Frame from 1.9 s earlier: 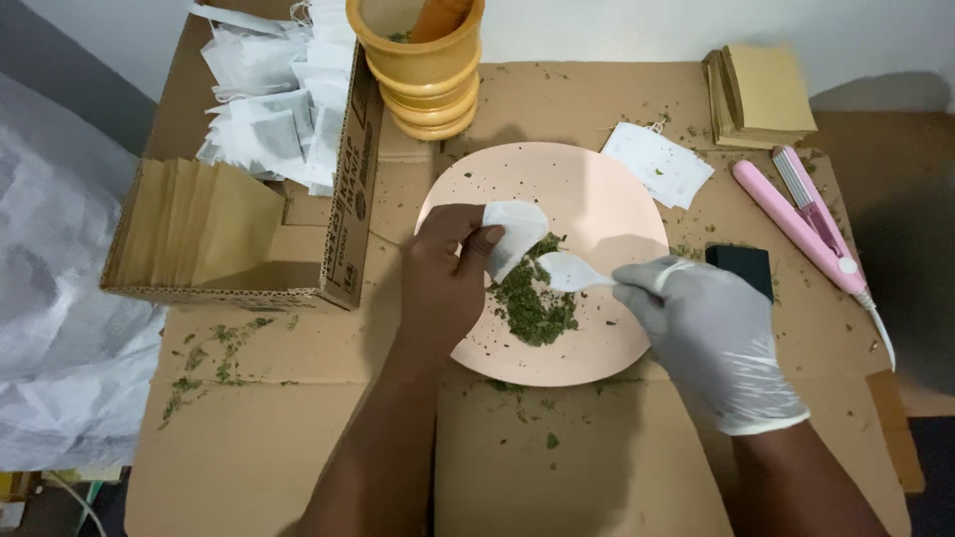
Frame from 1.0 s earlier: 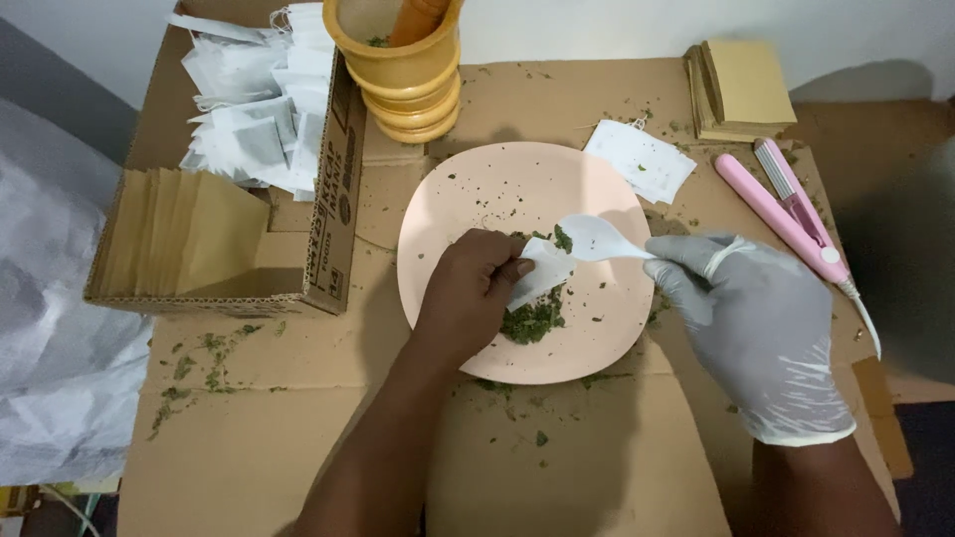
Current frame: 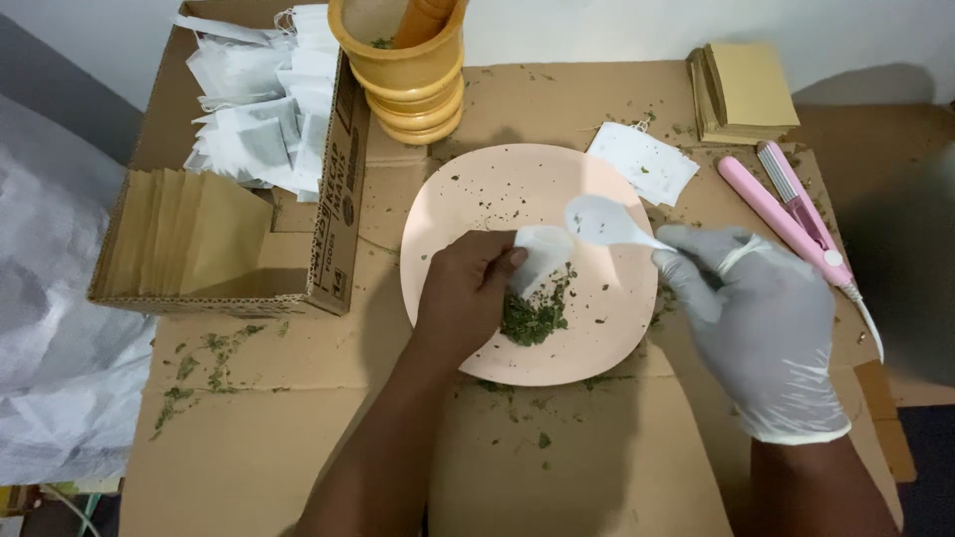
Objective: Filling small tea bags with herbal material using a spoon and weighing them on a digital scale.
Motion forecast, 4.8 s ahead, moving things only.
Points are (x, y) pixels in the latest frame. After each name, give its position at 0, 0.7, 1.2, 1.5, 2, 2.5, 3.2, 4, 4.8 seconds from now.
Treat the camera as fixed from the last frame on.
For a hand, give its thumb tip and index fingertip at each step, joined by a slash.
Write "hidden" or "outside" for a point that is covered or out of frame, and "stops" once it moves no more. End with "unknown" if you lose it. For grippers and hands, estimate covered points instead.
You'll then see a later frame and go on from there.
white plastic spoon: (630, 231) (571, 293) stops
white tea bag: (539, 257) (514, 236) (553, 266) (565, 262) (628, 252) (761, 237) (732, 265) stops
left hand: (513, 254)/(526, 243) (503, 237)/(498, 216) (540, 267)/(542, 244) (572, 280)/(564, 256) (564, 291)/(561, 255) (544, 271)/(545, 250) (542, 273)/(541, 253) (541, 275)/(541, 256) (531, 263)/(529, 248)
right hand: (666, 252)/(666, 229) (577, 285)/(574, 244) (578, 273)/(584, 241) (591, 270)/(602, 241) (660, 242)/(674, 211) (793, 225)/(785, 213) (763, 249)/(762, 223) (801, 230)/(807, 220) (858, 232)/(846, 224)

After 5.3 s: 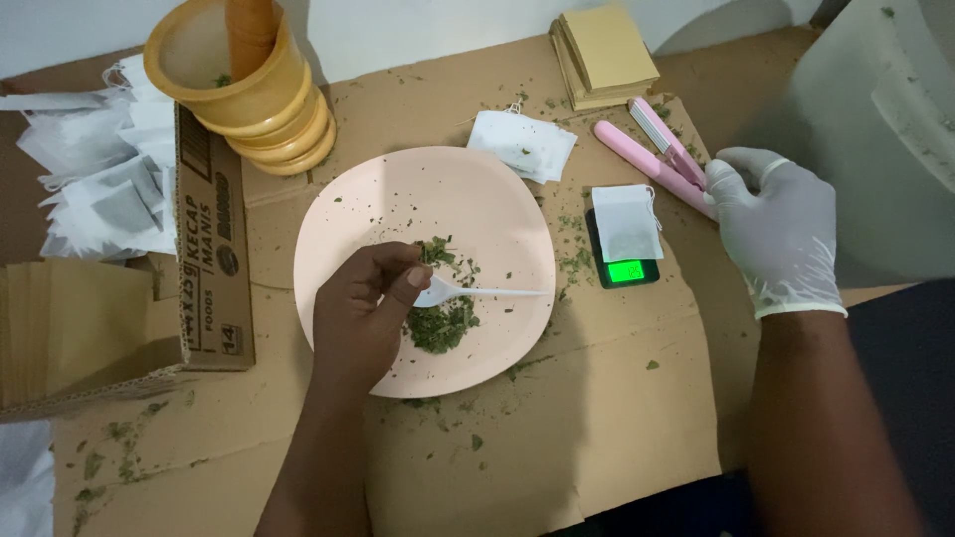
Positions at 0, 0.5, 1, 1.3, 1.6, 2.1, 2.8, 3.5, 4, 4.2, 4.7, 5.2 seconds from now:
white tea bag: (627, 222) (627, 222) (627, 222) (627, 222) (627, 222) (627, 222) (627, 222) (627, 222) (627, 222) (626, 223) (617, 199) (447, 272)
left hand: (421, 273)/(417, 258) (421, 273)/(420, 259) (423, 274)/(419, 259) (422, 272)/(419, 258) (423, 273)/(420, 259) (424, 274)/(421, 259) (425, 273)/(422, 259) (424, 273)/(423, 261) (427, 274)/(424, 261) (425, 275)/(424, 262) (430, 274)/(430, 256) (449, 288)/(428, 236)
right hand: (721, 170)/(707, 171) (718, 168)/(708, 166) (715, 165)/(707, 164) (715, 165)/(706, 164) (714, 166)/(706, 165) (714, 164)/(705, 164) (710, 165)/(705, 165) (711, 165)/(703, 165) (646, 182)/(628, 173) (637, 189)/(629, 184) (664, 185)/(642, 195) (479, 255)/(474, 252)

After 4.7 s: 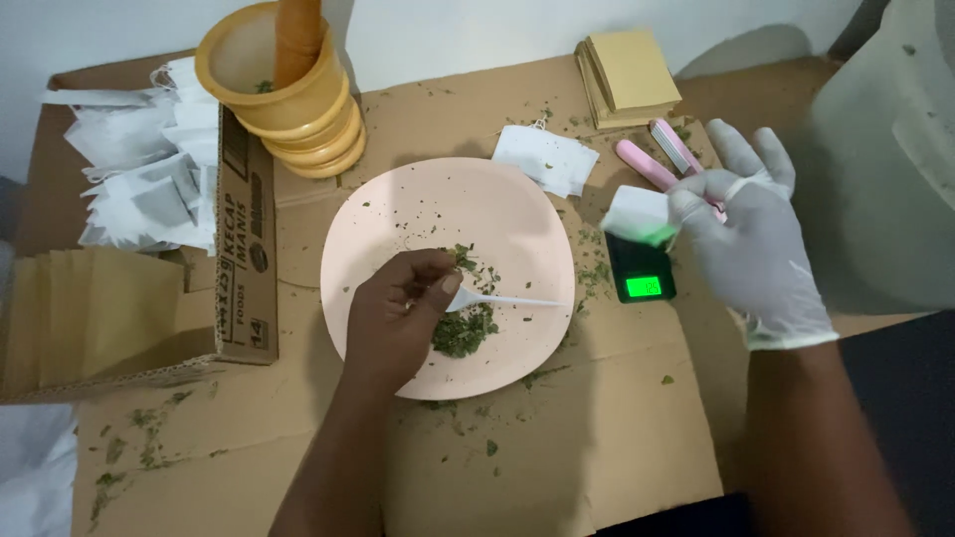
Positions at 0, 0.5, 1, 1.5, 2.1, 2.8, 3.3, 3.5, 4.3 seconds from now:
white plastic spoon: (485, 298) (485, 298) (485, 298) (479, 281) (516, 244) (511, 272) stops
white tea bag: (639, 216) (474, 278) (389, 253) (394, 251) (447, 271) (448, 285) (466, 272) stops
left hand: (454, 280)/(454, 263) (474, 295)/(454, 244) (378, 251)/(374, 246) (375, 248)/(380, 246) (426, 275)/(431, 266) (431, 274)/(431, 227) (443, 290)/(431, 241) (448, 293)/(440, 252) (445, 290)/(443, 254)
right hand: (685, 205)/(663, 214) (505, 264)/(500, 261) (495, 306)/(498, 288) (507, 293)/(504, 274) (543, 258)/(548, 242) (530, 278)/(535, 266) (542, 270)/(546, 261) (533, 281)/(540, 264) (536, 276)/(535, 269)

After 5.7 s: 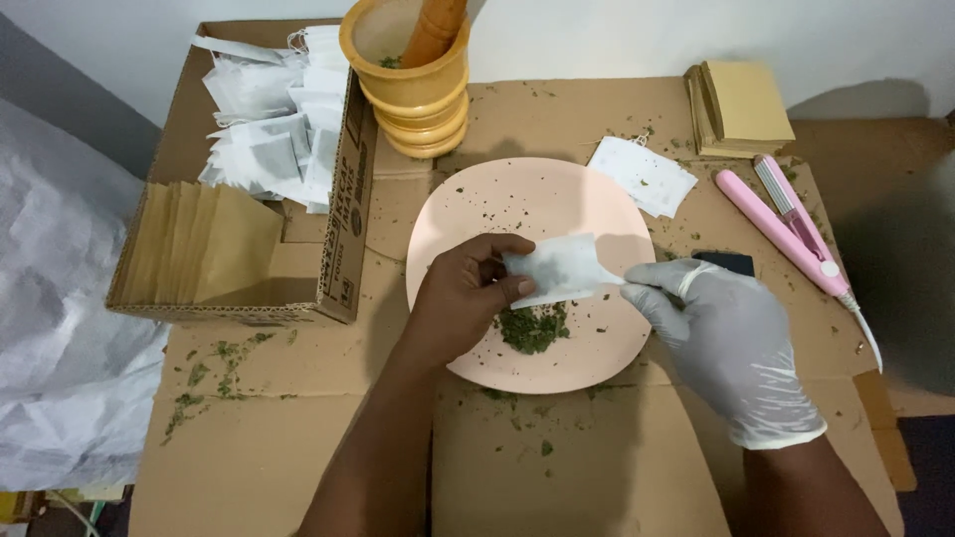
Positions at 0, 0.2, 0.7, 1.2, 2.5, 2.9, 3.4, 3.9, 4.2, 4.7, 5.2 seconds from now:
white plastic spoon: (597, 273) (599, 271) (603, 271) (605, 270) (608, 272) (613, 272) (622, 263) (623, 262) (583, 282) (552, 298) (572, 310)
white tea bag: (551, 270) (551, 268) (552, 268) (552, 267) (551, 269) (542, 263) (531, 251) (488, 211) (470, 211) (489, 219) (566, 258)
left hand: (529, 284)/(531, 252) (528, 286)/(529, 253) (529, 282)/(531, 252) (528, 282)/(530, 251) (526, 283)/(528, 251) (517, 277)/(516, 242) (509, 268)/(501, 227) (478, 243)/(461, 200) (470, 231)/(466, 213) (488, 239)/(487, 224) (553, 286)/(553, 249)
right hand: (628, 289)/(629, 280) (630, 288)/(629, 279) (636, 285)/(632, 279) (637, 285)/(637, 273) (642, 289)/(641, 278) (649, 285)/(643, 277) (659, 279)/(650, 272) (659, 276)/(654, 270) (615, 295)/(609, 285) (581, 313)/(578, 303) (589, 280)/(592, 256)

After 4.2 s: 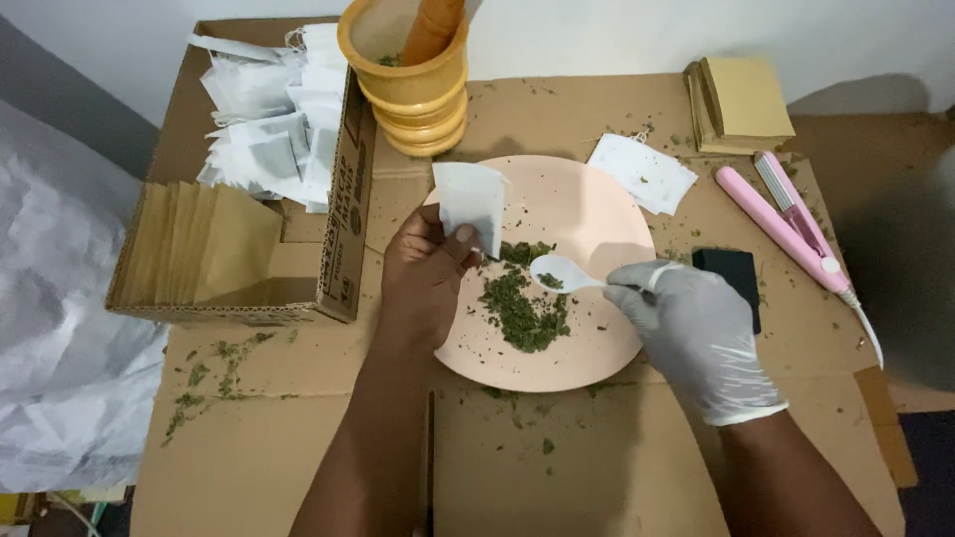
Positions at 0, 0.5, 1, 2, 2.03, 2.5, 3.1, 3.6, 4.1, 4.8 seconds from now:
white plastic spoon: (583, 279) (553, 295) (573, 304) stops
white tea bag: (470, 207) (490, 216) (567, 255) (578, 261) (579, 262) (581, 254) (571, 250) (598, 269) (629, 278) (737, 263)
left hand: (471, 227)/(466, 210) (488, 236)/(487, 220) (554, 283)/(553, 246) (557, 297)/(564, 270) (557, 295)/(563, 270) (558, 288)/(561, 270) (559, 292)/(558, 270) (576, 312)/(580, 286) (575, 316)/(577, 289) (543, 286)/(541, 261)
right hand: (616, 292)/(610, 282) (581, 309)/(579, 300) (590, 277)/(593, 252) (624, 268)/(635, 224) (625, 267)/(637, 224) (617, 275)/(637, 227) (558, 376)/(538, 334) (659, 271)/(674, 207) (672, 264)/(680, 213) (772, 247)/(779, 212)

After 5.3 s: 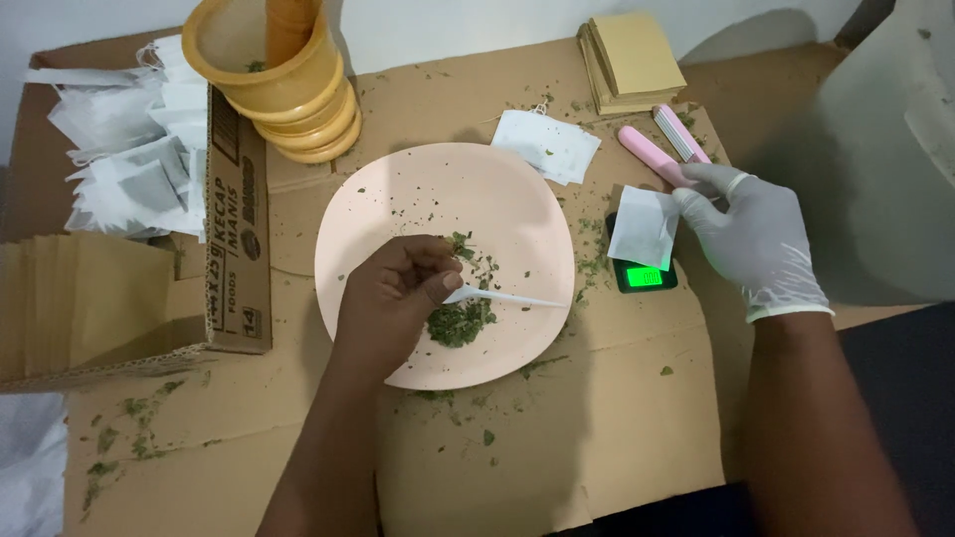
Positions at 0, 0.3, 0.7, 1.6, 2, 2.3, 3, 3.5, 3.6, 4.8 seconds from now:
left hand: (455, 277)/(451, 250) (444, 268)/(436, 247) (416, 252)/(413, 230) (417, 253)/(414, 232) stops
right hand: (682, 195)/(677, 171) (730, 170)/(740, 157) (757, 159)/(767, 144) (765, 157)/(772, 144) (765, 158)/(772, 146) (764, 158)/(771, 144) (766, 158)/(773, 146) (763, 158)/(769, 147) (762, 159)/(768, 148) (752, 164)/(757, 148)

